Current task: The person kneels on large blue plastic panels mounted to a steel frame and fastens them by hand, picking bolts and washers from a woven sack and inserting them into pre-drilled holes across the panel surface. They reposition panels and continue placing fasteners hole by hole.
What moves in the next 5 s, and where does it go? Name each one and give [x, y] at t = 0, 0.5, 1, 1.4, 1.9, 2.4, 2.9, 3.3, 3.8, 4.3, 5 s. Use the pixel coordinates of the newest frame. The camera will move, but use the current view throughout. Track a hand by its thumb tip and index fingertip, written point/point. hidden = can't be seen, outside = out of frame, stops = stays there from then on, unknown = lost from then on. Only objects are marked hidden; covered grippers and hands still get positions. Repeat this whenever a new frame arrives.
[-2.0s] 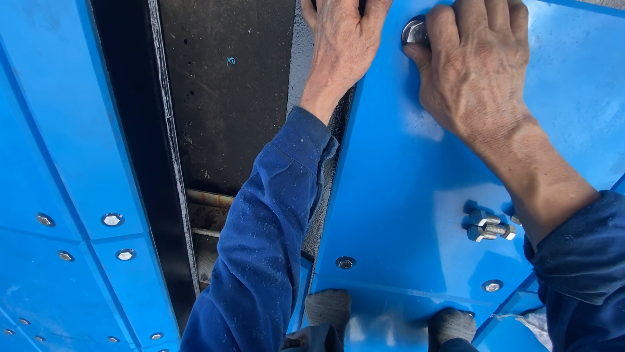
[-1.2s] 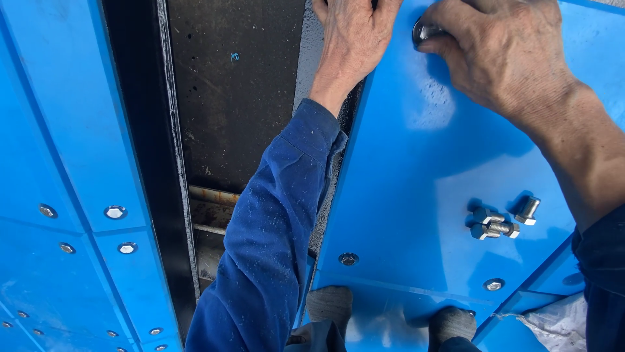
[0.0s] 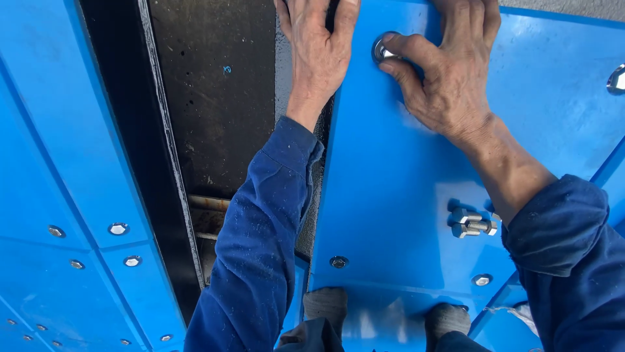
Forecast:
steel hex bolt: [387, 48] [385, 60] [387, 58] [461, 71] [459, 70] [481, 65] [483, 67] [468, 77] [455, 71] [454, 90] [452, 117]
steel flat washer: hidden hidden hidden outside outside outside outside [393, 10] [403, 59] [414, 111] [414, 111]
left hand: [359, 19]/[356, 3] [358, 20]/outside [358, 18]/outside [356, 17]/outside outside outside outside outside outside/[357, 1] [374, 93]/[357, 61] [373, 61]/[350, 58]
right hand: [383, 79]/[392, 60] [377, 75]/[385, 57] [379, 71]/[400, 53] [466, 68]/[466, 62] [463, 61]/[469, 47] [466, 64]/[482, 44] [468, 63]/[486, 45] [472, 59]/[478, 64] [471, 60]/[476, 60] [426, 74]/[436, 76] [572, 89]/[612, 53]

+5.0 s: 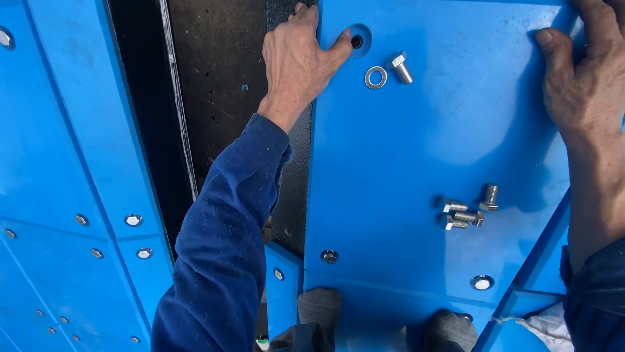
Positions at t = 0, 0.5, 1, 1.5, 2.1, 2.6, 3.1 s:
left hand: [345, 47]/[326, 47] [345, 46]/[323, 44] [327, 53]/[303, 22] [328, 213]/[304, 173] [390, 273]/[379, 237] [363, 269]/[358, 242] [464, 293]/[434, 216]
right hand: [541, 64]/[575, 25] [548, 64]/[558, 50] [612, 109]/outside [589, 343]/[613, 328] outside outside outside

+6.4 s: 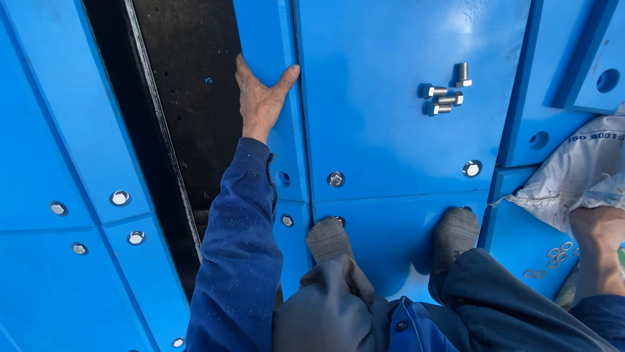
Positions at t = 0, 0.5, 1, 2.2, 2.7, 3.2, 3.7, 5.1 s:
long narrow blue panel: [275, 88] [275, 95] [279, 79] [268, 114] [263, 93] [259, 97] [264, 85] [265, 90]
pair of steel hex bolts: hidden hidden outside [390, 88] stops
white woven sack: [581, 174] [601, 171] [588, 176] stops
green and yellow printed sack: hidden [616, 287] [616, 287] [616, 287] outside outside stops
left hand: [299, 72]/[239, 54] [297, 73]/[240, 54] [304, 64]/[243, 47] [273, 76]/[248, 45] [280, 71]/[235, 52] [281, 66]/[233, 53] [287, 67]/[237, 52] [289, 72]/[238, 55]

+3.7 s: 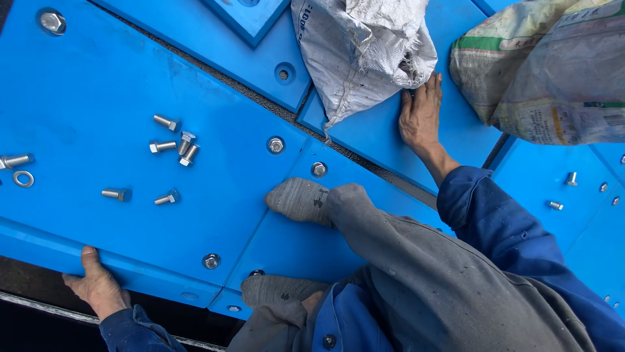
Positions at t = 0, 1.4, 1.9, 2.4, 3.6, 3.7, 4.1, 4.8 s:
steel hex bolt: [14, 161] [14, 161] [14, 161] [14, 161] [14, 161] [14, 161] [16, 165] outside
steel flat washer: [23, 179] [23, 179] [23, 179] [23, 179] [23, 179] [23, 179] [37, 187] outside
long narrow blue panel: [103, 266] [105, 268] [107, 268] [78, 259] [54, 255] [49, 256] [31, 243] [33, 242]
bunch of steel washers: hidden [423, 122] [424, 125] [274, 166] [58, 164] [23, 186] stops
left hand: [92, 246]/[62, 271] [95, 248]/[64, 273] [98, 248]/[66, 272] [91, 248]/[59, 280] [100, 262]/[73, 277] [102, 262]/[74, 277] [105, 263]/[69, 274] [75, 249]/[76, 269]
right hand: [405, 93]/[418, 66] [428, 119]/[429, 110] [421, 123]/[430, 113] [277, 171]/[281, 161] [86, 143]/[52, 123] [32, 157]/[4, 142] [26, 202]/[7, 201] outside

